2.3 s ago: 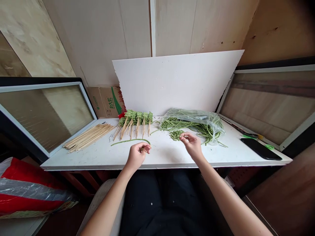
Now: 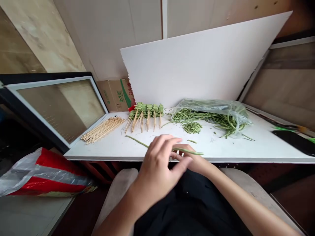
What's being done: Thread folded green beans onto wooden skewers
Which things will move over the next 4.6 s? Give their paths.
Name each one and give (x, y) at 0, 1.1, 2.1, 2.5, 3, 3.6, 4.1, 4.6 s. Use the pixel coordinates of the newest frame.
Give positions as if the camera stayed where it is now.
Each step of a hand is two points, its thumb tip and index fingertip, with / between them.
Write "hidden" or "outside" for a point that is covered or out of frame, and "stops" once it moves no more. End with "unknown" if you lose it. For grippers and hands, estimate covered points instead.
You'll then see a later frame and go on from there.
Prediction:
long green bean: (165, 149) (164, 157) (164, 159) (165, 159) (169, 160) (158, 154) (159, 157) (161, 158)
left hand: (193, 162)/(191, 146) (175, 136)/(175, 137) (176, 139)/(174, 142) (176, 139)/(173, 140) (177, 139)/(175, 145) (152, 125)/(151, 128) (161, 129)/(162, 134) (169, 134)/(169, 138)

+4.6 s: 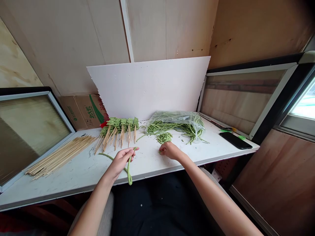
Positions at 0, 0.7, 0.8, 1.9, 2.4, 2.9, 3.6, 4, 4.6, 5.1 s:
long green bean: (129, 178) (127, 176) (127, 176) (122, 173) (120, 173) (120, 174) (120, 174) (119, 173) (120, 174) (130, 177)
left hand: (136, 150)/(138, 153) (133, 149)/(133, 154) (132, 149)/(133, 153) (123, 146)/(125, 151) (123, 145)/(125, 150) (122, 145)/(123, 152) (122, 146)/(124, 151) (120, 145)/(121, 151) (122, 147)/(125, 148) (142, 154)/(141, 154)
right hand: (162, 154)/(160, 152) (159, 131)/(156, 130) (159, 132)/(155, 132) (156, 131)/(155, 131) unknown

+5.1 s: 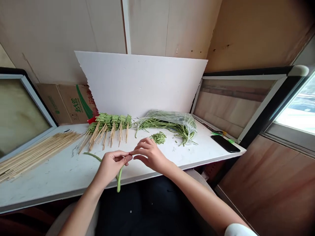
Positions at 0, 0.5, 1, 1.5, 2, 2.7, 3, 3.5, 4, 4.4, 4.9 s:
long green bean: (119, 182) (124, 173) (102, 169) (104, 177) (102, 177) (100, 171) (96, 171) (97, 169) stops
left hand: (134, 157)/(132, 156) (140, 156)/(140, 153) (129, 155)/(134, 151) (135, 163)/(140, 166) (137, 160)/(139, 163) (138, 161)/(138, 163) (135, 156)/(132, 158) (137, 157)/(137, 155) (139, 160)/(140, 157) (140, 160)/(139, 155) (139, 160)/(140, 160)
right hand: (133, 160)/(128, 153) (145, 149)/(144, 147) (138, 157)/(138, 154) (140, 159)/(137, 165) (138, 163)/(137, 160) (138, 158)/(138, 162) (150, 145)/(150, 146) (152, 149)/(154, 150) (154, 145)/(154, 151) (141, 164)/(140, 158) (139, 163)/(140, 161)

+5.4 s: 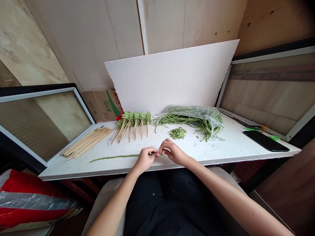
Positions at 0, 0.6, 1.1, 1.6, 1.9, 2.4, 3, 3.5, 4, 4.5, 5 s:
left hand: (159, 153)/(160, 154) (161, 153)/(160, 154) (160, 151)/(160, 149) (161, 152)/(159, 150) (158, 151)/(158, 150) (158, 152)/(159, 151) (158, 155)/(162, 157) (160, 157)/(161, 157) (161, 157)/(162, 156) (160, 155)/(159, 146) (158, 153)/(158, 152)
right hand: (164, 150)/(160, 153) (172, 140)/(175, 144) (168, 142)/(169, 144) (162, 149)/(161, 150) (164, 145)/(163, 147) (162, 150)/(161, 151) (161, 152)/(163, 154) (175, 138)/(176, 138) (174, 137)/(176, 143) (163, 155)/(163, 150) (163, 151)/(163, 148)

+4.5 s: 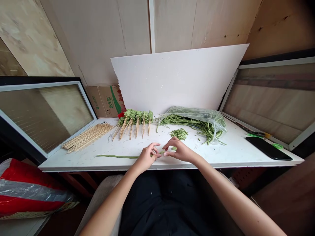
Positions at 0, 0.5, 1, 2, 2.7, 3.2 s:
left hand: (161, 155)/(160, 145) (159, 153)/(159, 151) (162, 154)/(161, 154) (160, 156)/(160, 156) (160, 155)/(162, 154) (162, 154)/(163, 146)
right hand: (164, 154)/(164, 150) (165, 151)/(165, 148) (162, 153)/(161, 154) (175, 141)/(177, 143) (178, 135)/(177, 143) (166, 155)/(165, 152)

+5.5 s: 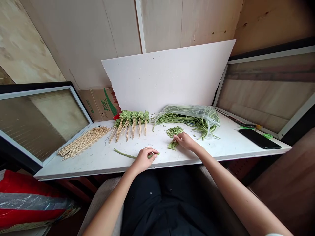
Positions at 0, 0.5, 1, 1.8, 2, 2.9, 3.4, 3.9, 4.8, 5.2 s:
long green bean: (135, 157) (135, 157) (135, 157) (137, 152) (137, 152) (137, 153) (137, 154) (140, 154) (139, 153) (137, 153)
left hand: (157, 155)/(160, 154) (157, 155)/(158, 145) (156, 153)/(157, 152) (155, 154)/(158, 155) (156, 154)/(158, 154) (158, 156)/(159, 150) (157, 153)/(158, 147) (155, 151)/(156, 150) (155, 155)/(158, 155) (154, 156)/(156, 155)
right hand: (173, 135)/(174, 142) (157, 156)/(158, 152) (157, 154)/(157, 152) (163, 145)/(163, 145) (171, 138)/(173, 139) (170, 135)/(169, 138) (156, 158)/(155, 155) (158, 152)/(158, 149) (157, 153)/(158, 154) (169, 138)/(170, 138)

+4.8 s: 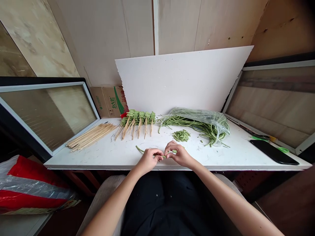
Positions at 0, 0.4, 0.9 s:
right hand: (163, 155)/(165, 157) (177, 141)/(177, 141) (171, 154)/(174, 153)

